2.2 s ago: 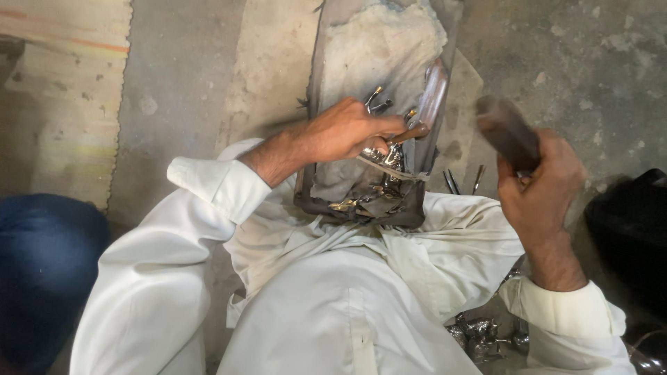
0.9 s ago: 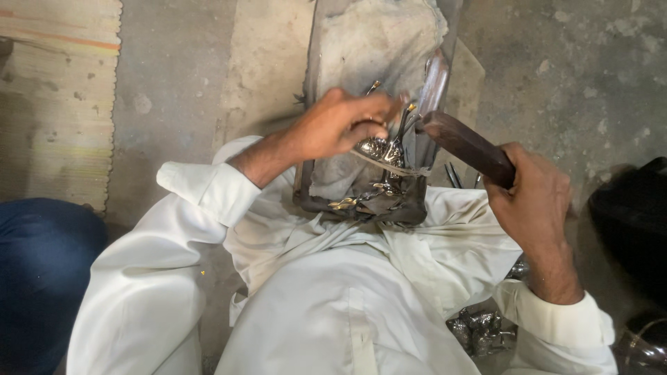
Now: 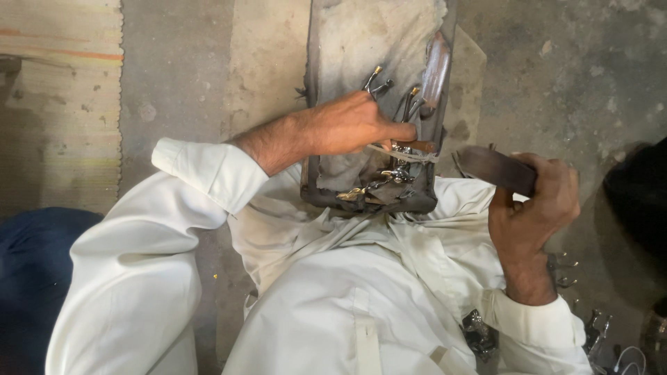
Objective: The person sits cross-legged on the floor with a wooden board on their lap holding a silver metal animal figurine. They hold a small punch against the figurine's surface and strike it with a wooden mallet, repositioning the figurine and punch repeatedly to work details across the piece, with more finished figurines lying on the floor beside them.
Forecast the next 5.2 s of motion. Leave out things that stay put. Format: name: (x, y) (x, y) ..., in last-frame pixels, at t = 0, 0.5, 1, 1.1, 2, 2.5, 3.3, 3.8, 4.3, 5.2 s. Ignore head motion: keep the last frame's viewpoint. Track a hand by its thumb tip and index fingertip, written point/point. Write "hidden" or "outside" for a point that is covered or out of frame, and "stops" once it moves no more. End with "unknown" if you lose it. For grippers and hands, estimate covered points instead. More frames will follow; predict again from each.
dark wooden mallet stick: (511, 174) (500, 170) (543, 174) (500, 171) (487, 172) (478, 199) (510, 221) (501, 218) (479, 199) (469, 187)
small brown punch: (413, 145) (414, 143) (415, 144) (415, 145) (416, 128) (420, 154) (422, 156) (425, 156) (423, 155) (423, 141)
left hand: (376, 135)/(406, 135) (376, 136)/(409, 134) (377, 138)/(408, 135) (378, 138)/(407, 135) (394, 136)/(409, 124) (393, 148)/(411, 141) (399, 151)/(415, 141) (397, 149)/(417, 143) (393, 145)/(417, 144) (390, 140)/(421, 132)
right hand: (512, 176)/(520, 165) (511, 179)/(515, 159) (505, 172)/(521, 162) (503, 178)/(514, 165) (468, 192)/(489, 182) (449, 207)/(484, 194) (478, 209)/(515, 198) (471, 216)/(496, 199) (476, 216)/(496, 196) (447, 204)/(466, 191)

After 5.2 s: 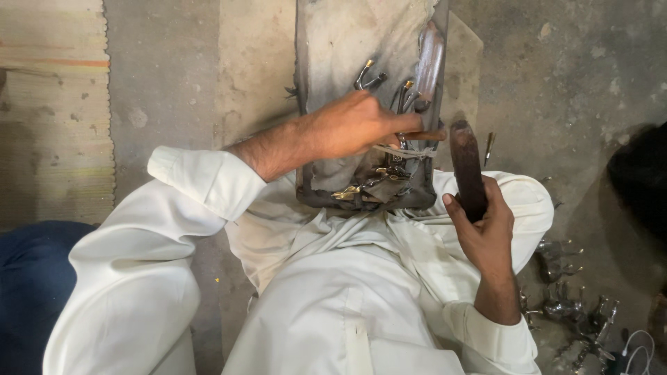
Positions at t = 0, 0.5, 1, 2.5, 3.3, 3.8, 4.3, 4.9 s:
dark wooden mallet stick: (469, 179) (492, 178) (522, 178) (484, 178) (476, 129) (501, 108) (507, 103) (518, 103)
small brown punch: (420, 135) (420, 145) (421, 142) (368, 78) (391, 114) stops
left hand: (386, 135)/(417, 126) (381, 140)/(406, 134) (383, 139)/(413, 133) (374, 112)/(374, 85) (383, 132)/(381, 115) stops
right hand: (447, 197)/(466, 184) (488, 191)/(508, 163) (493, 189)/(510, 168) (456, 190)/(477, 176) (462, 139)/(483, 136) (503, 110)/(503, 96) (512, 109)/(518, 96) (510, 103)/(518, 87)

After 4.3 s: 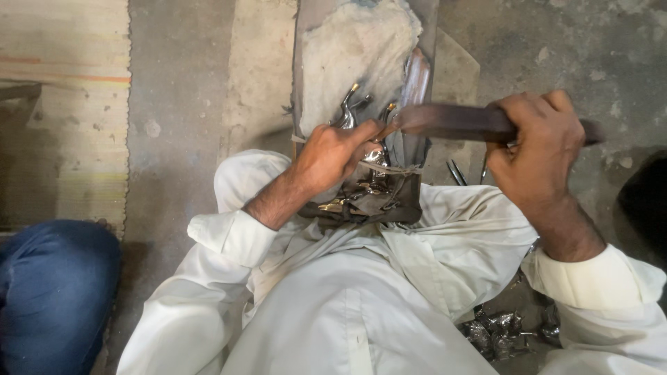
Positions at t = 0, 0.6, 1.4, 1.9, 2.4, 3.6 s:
dark wooden mallet stick: (494, 125) (502, 125) (480, 134) (502, 92) (481, 95) (487, 101)
small brown punch: (384, 131) (382, 135) (361, 114) (378, 122) (378, 123) (382, 130)
left hand: (377, 150)/(377, 133) (375, 147)/(376, 132) (369, 139)/(364, 113) (375, 143)/(369, 127) (378, 142)/(371, 124) (378, 148)/(373, 130)
right hand: (499, 130)/(504, 119) (496, 125)/(502, 110) (472, 151)/(485, 136) (477, 114)/(490, 98) (484, 106)/(490, 92) (492, 112)/(494, 91)

